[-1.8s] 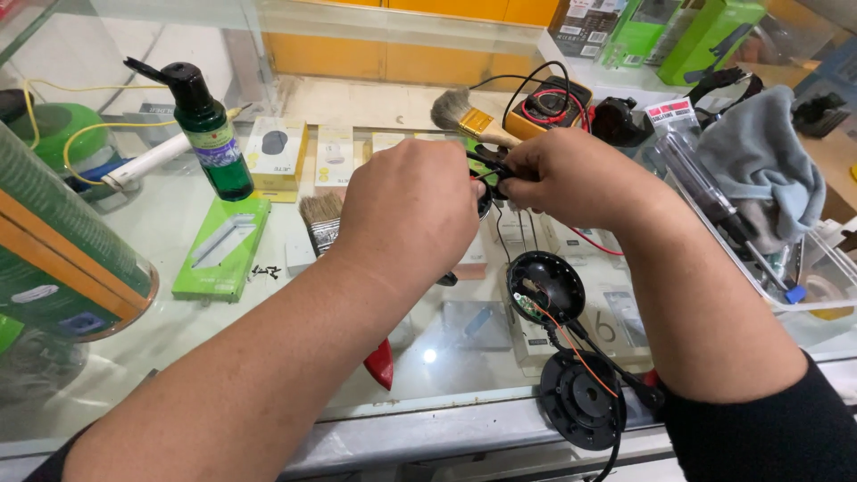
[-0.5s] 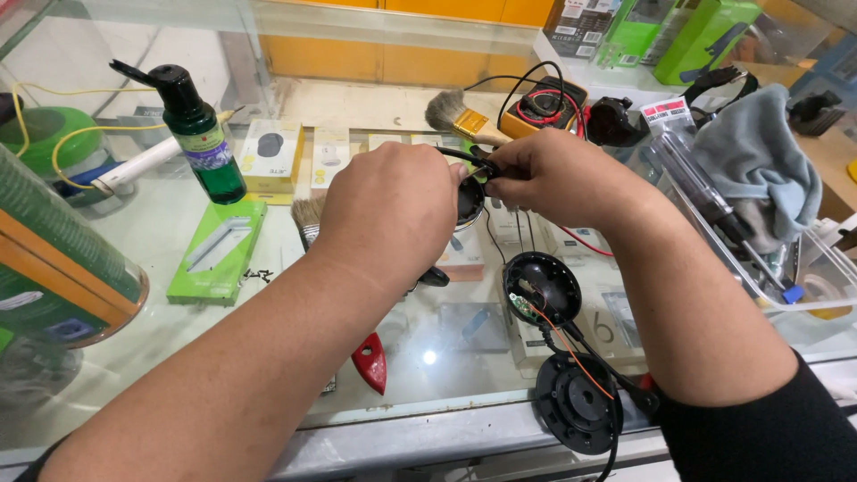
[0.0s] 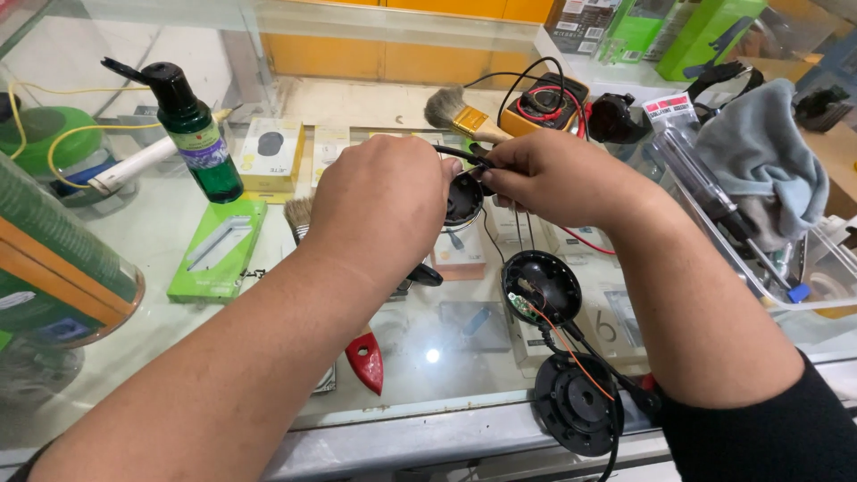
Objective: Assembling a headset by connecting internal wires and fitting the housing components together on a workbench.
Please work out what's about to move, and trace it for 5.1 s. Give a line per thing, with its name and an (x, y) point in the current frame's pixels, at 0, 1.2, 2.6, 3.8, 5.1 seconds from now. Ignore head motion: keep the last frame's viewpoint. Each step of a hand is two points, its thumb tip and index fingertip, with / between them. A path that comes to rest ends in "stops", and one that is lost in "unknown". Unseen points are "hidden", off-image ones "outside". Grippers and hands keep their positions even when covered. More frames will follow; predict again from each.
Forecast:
small red-handled screwdriver: (459, 173) (449, 175) (452, 167) (448, 210) (475, 170)
left hand: (440, 153)/(410, 197) (455, 201)/(417, 167) (454, 164)/(407, 184) (437, 229)/(423, 232) (464, 185)/(451, 197)
right hand: (495, 179)/(482, 185) (491, 172)/(516, 193) (488, 172)/(514, 196) (494, 186)/(486, 175) (501, 183)/(488, 164)

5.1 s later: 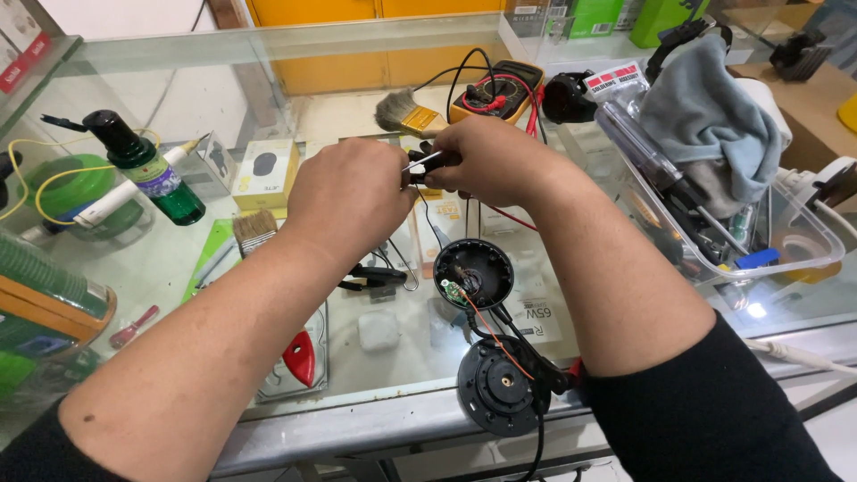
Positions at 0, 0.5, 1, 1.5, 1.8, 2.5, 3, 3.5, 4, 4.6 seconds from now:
small red-handled screwdriver: (404, 169) (403, 165) (407, 167) (370, 144) (370, 154) (364, 147) (353, 143) (347, 146) stops
left hand: (395, 185)/(385, 197) (391, 180)/(385, 200) (399, 181)/(394, 199) (380, 154)/(375, 163) (374, 162)/(370, 168) (372, 158)/(361, 168) (370, 157)/(366, 164) (366, 166)/(367, 172) (366, 170)/(372, 175) (371, 170)/(365, 179)
right hand: (437, 178)/(428, 161) (440, 181)/(432, 162) (438, 181)/(428, 161) (424, 171)/(427, 176) (421, 165)/(439, 184) (417, 165)/(413, 161) (413, 153)/(411, 151) (415, 158)/(398, 150) (397, 158)/(393, 157) (406, 170)/(406, 164)

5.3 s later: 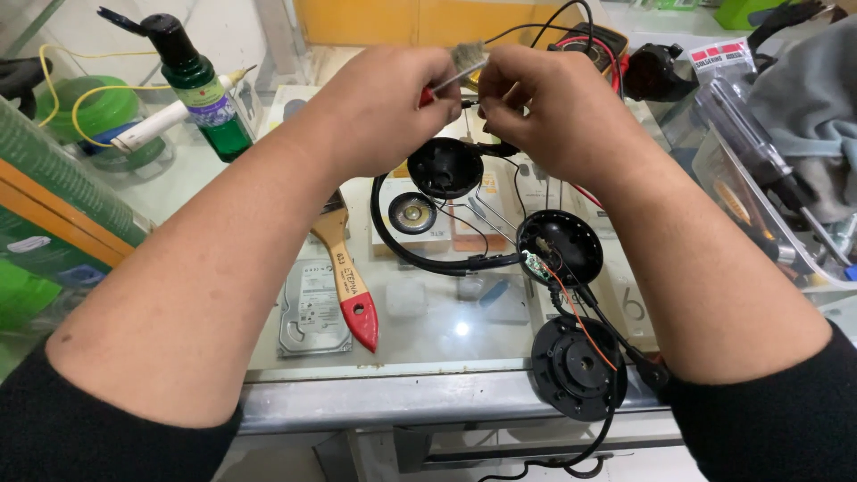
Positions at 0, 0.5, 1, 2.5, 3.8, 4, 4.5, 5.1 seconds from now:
small red-handled screwdriver: (430, 94) (432, 111) (435, 118) (432, 117) (431, 85) (425, 96) (414, 85) (421, 89)
left hand: (452, 103)/(445, 112) (424, 136)/(423, 141) (422, 153)/(414, 153) (427, 148)/(422, 152) (446, 115)/(453, 119) (417, 119)/(433, 132) (412, 107)/(428, 123) (417, 110)/(430, 129)
right hand: (497, 111)/(494, 108) (497, 111)/(496, 106) (500, 152)/(491, 135) (480, 131)/(483, 134) (479, 122)/(474, 127) (491, 119)/(486, 119) (523, 130)/(490, 109) (504, 131)/(495, 115)

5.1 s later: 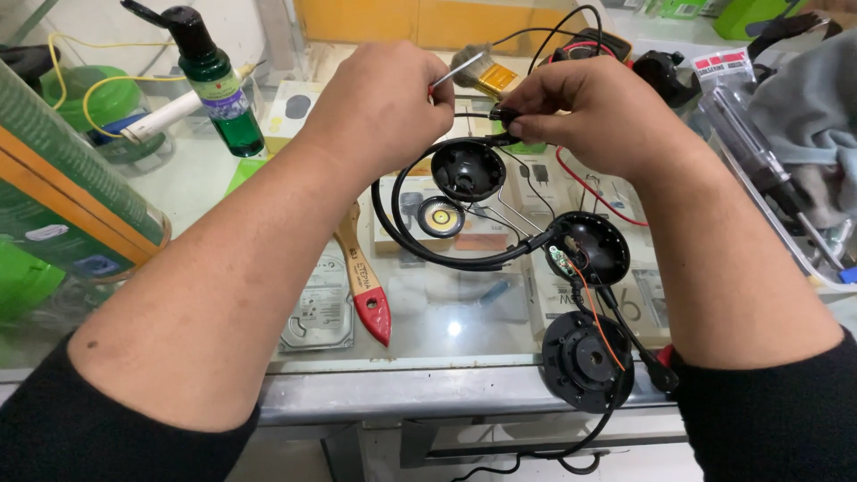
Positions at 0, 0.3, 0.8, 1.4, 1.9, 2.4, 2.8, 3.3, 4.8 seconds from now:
right hand: (513, 130)/(505, 115) (515, 129)/(503, 109) (513, 128)/(503, 107) (509, 126)/(494, 114) (507, 128)/(494, 116) (506, 132)/(490, 120) (511, 137)/(488, 122) (498, 130)/(490, 132) (499, 126)/(495, 133)

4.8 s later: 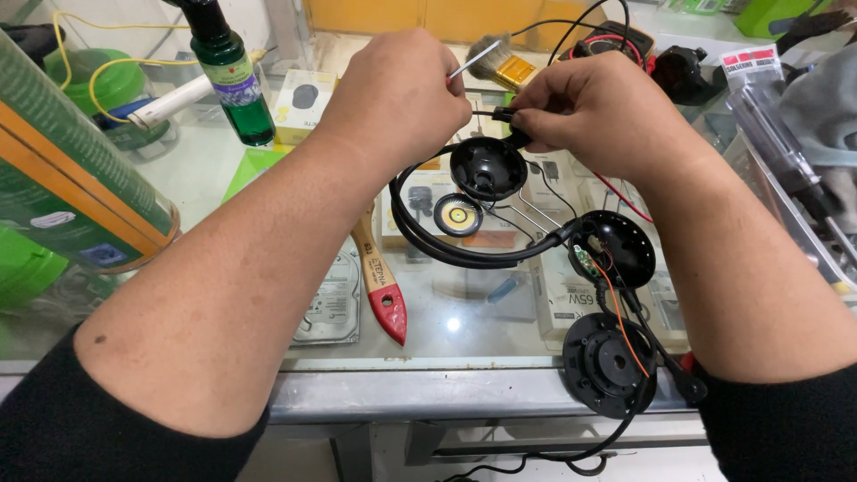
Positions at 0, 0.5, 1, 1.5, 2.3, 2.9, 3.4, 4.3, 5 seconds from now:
small red-handled screwdriver: (450, 78) (448, 78) (448, 80) (450, 79) (449, 81) (454, 74) (406, 11) (426, 102) (412, 98)
left hand: (442, 108)/(451, 118) (440, 106)/(451, 119) (440, 112)/(448, 123) (438, 108)/(452, 120) (438, 111)/(452, 123) (436, 106)/(455, 117) (421, 44)/(411, 67) (427, 128)/(422, 135) (403, 127)/(414, 143)
right hand: (520, 118)/(515, 125) (519, 119)/(510, 123) (519, 121)/(512, 126) (519, 119)/(509, 123) (516, 121)/(507, 123) (518, 120)/(514, 118) (516, 130)/(511, 120) (533, 132)/(524, 126) (538, 127)/(522, 129)

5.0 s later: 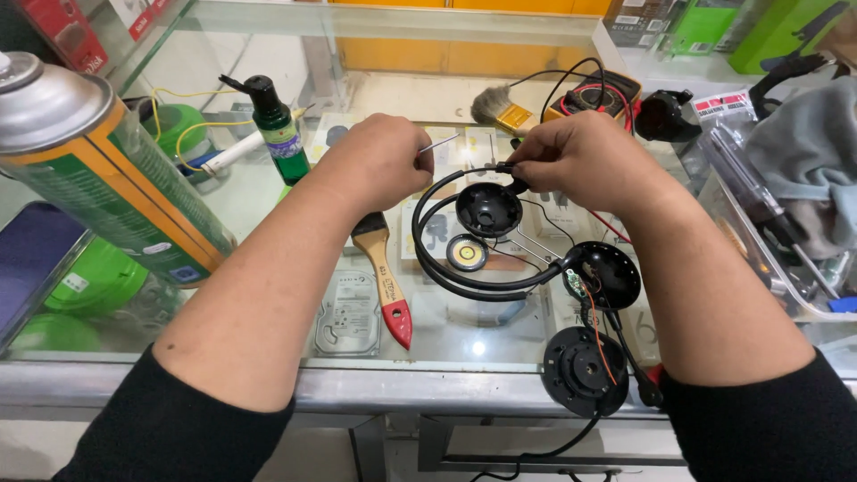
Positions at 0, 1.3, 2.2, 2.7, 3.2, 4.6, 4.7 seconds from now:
small red-handled screwdriver: (419, 151) (449, 164) (451, 158) (451, 156) (442, 142) (476, 132) (475, 133)
left hand: (412, 174)/(422, 187) (462, 179)/(453, 186) (463, 169)/(453, 181) (464, 167)/(453, 179) (458, 148)/(454, 159) (473, 132)/(502, 125) (472, 133)/(501, 127)
right hand: (524, 173)/(512, 174) (507, 175)/(501, 173) (519, 173)/(492, 161) (510, 186)/(488, 165) (499, 173)/(489, 149) (518, 120)/(522, 111) (514, 122)/(522, 115)

